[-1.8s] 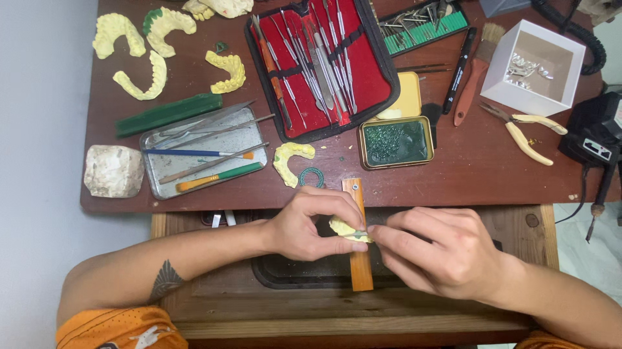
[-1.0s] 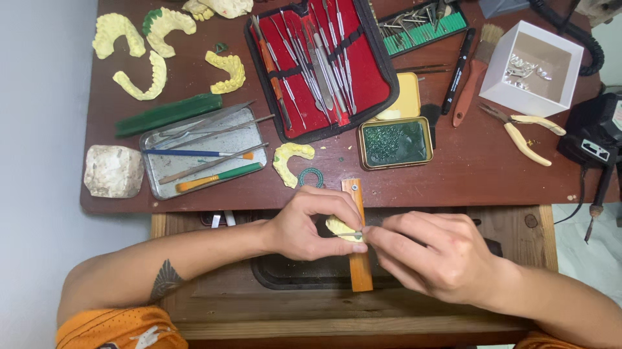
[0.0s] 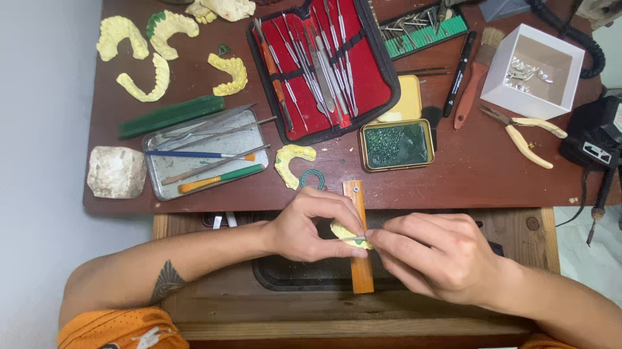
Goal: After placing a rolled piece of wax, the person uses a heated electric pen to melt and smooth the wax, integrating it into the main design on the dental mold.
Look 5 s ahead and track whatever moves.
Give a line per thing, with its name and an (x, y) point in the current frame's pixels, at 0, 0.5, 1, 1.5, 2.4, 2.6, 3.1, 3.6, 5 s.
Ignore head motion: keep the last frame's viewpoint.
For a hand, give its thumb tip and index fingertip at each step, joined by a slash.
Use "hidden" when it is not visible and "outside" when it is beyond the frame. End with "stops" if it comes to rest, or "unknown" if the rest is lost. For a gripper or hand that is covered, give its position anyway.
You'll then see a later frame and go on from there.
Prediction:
yellow dental mold with green wax spot: (347, 235) (351, 240) (351, 242) (350, 241) (352, 242) (353, 245) (353, 249) (354, 250) (339, 240)
thin metal needle file: (358, 238) (365, 241) (358, 244) (356, 244) (368, 245) (371, 243) (364, 247) (355, 248) (359, 246)
left hand: (364, 255)/(362, 238) (361, 258)/(360, 239) (361, 261)/(362, 243) (361, 262)/(361, 241) (363, 262)/(361, 243) (359, 264)/(360, 241) (356, 267)/(358, 246) (359, 269)/(358, 248) (361, 257)/(356, 244)
right hand: (380, 251)/(377, 235) (386, 246)/(380, 235) (377, 248)/(375, 239) (376, 253)/(373, 239) (388, 258)/(386, 242) (390, 246)/(389, 237) (382, 249)/(376, 238) stops

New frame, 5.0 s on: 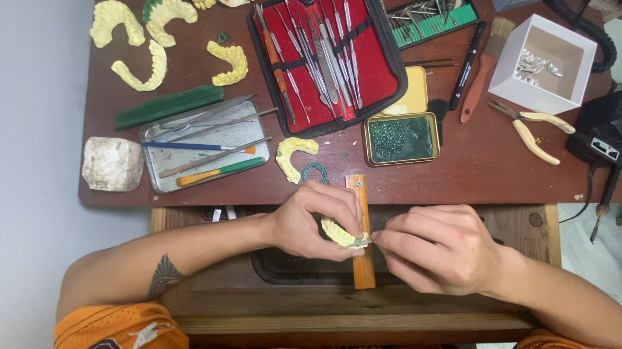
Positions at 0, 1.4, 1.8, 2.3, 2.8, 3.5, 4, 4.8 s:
thin metal needle file: (363, 242) (366, 257) (362, 255) (365, 248) (366, 250) (363, 252) (363, 253) (370, 241)
left hand: (365, 254)/(360, 240) (356, 270)/(363, 251) (351, 275)/(359, 253) (354, 274)/(362, 253) (356, 276)/(362, 256) (358, 269)/(363, 250) (358, 269)/(361, 251) (358, 265)/(361, 243)
right hand: (384, 246)/(381, 236) (397, 247)/(375, 244) (392, 250)/(370, 246) (400, 243)/(369, 237) (398, 243)/(373, 239) (397, 248)/(369, 239) (393, 246)/(369, 241) (401, 236)/(376, 230)

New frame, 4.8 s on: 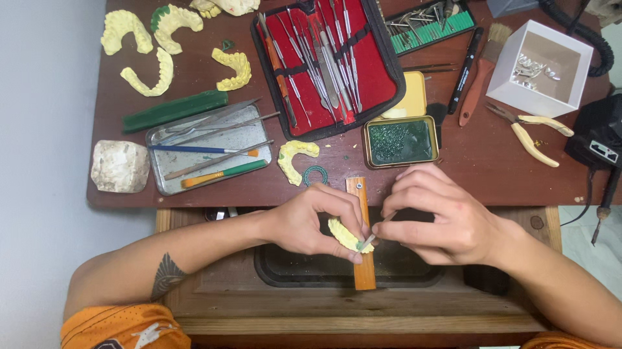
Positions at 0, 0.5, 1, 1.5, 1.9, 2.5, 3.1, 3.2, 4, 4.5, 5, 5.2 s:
thin metal needle file: (369, 239) (376, 227) (361, 239) (360, 230) (365, 232) (365, 237) (365, 239) (362, 234) (363, 232) (367, 235) stops
left hand: (358, 264)/(361, 242) (359, 261)/(361, 241) (359, 262)/(362, 240) (363, 247)/(360, 227) (365, 249)/(362, 229) (363, 255)/(363, 237) (362, 261)/(361, 240) (363, 258)/(361, 237) (363, 243)/(359, 226) (362, 254)/(362, 234) (359, 256)/(361, 235) (357, 258)/(361, 237)
right hand: (399, 234)/(376, 229) (401, 217)/(391, 215) (389, 232)/(373, 229) (388, 234)/(377, 224) (392, 239)/(381, 224) (386, 238)/(382, 230) (386, 239)/(382, 231) (383, 236)/(380, 226) (389, 234)/(381, 223) (390, 237)/(382, 228) stops

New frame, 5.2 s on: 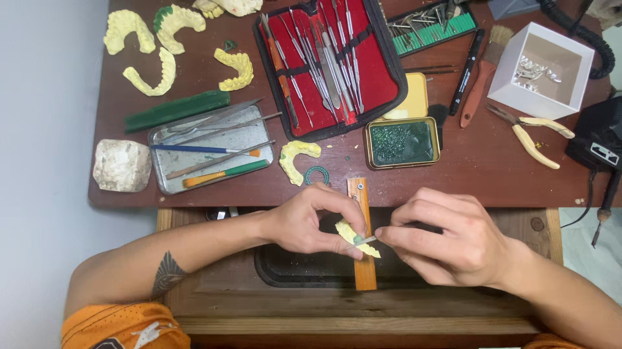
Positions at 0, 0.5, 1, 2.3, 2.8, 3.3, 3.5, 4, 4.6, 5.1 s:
yellow dental mold with green wax spot: (355, 239) (356, 242) (356, 243) (357, 208) (360, 218) (360, 211) (361, 210) (361, 216) (360, 220) (358, 223)
thin metal needle file: (368, 239) (368, 240) (365, 241) (384, 207) (377, 209) (368, 210) (365, 206) (364, 213) (362, 216) (360, 219)
left hand: (359, 259)/(362, 238) (358, 261)/(362, 240) (357, 262)/(361, 241) (357, 226)/(346, 193) (356, 228)/(363, 209) (358, 223)/(357, 205) (358, 224)/(353, 207) (362, 230)/(359, 207) (361, 234)/(361, 212) (360, 237)/(360, 214)
right hand: (392, 239)/(383, 232) (388, 239)/(381, 232) (385, 239)/(379, 235) (401, 209)/(398, 204) (396, 210)/(393, 205) (392, 217)/(389, 208) (388, 221)/(383, 207) (387, 218)/(382, 221) (385, 221)/(381, 221) (382, 220)/(377, 222)

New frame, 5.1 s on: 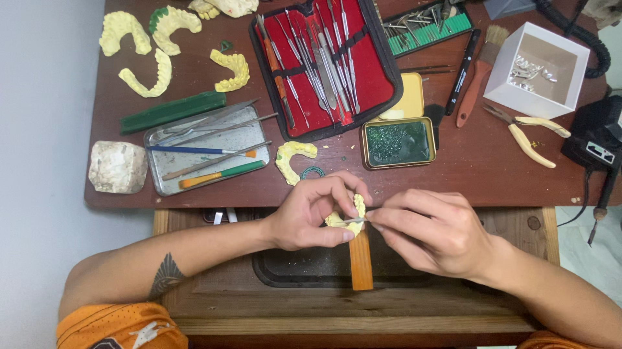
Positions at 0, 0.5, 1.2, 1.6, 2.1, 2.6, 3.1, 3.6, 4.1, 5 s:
yellow dental mold with green wax spot: (354, 224) (350, 228) (347, 232) (345, 229) (342, 235) (342, 236) (341, 236) (342, 236) (341, 229) (342, 231)
thin metal needle file: (356, 220) (353, 224) (363, 230) (373, 221) (357, 230) (351, 233) (353, 234) (354, 234) (374, 218) (358, 229)
left hand: (356, 238)/(356, 215) (351, 239)/(353, 218) (347, 245)/(352, 224) (352, 253)/(351, 222) (353, 257)/(354, 229) (352, 255)/(352, 229) (350, 253)/(350, 231) (350, 254)/(350, 230) (350, 243)/(349, 225) (348, 249)/(348, 226)
right hand: (378, 220)/(373, 223) (377, 223)/(371, 225) (380, 229)/(374, 231) (395, 219)/(391, 224) (378, 230)/(376, 231) (374, 233)/(368, 233) (378, 240)/(372, 228) (377, 240)/(369, 229) (394, 220)/(390, 214) (379, 233)/(377, 224)

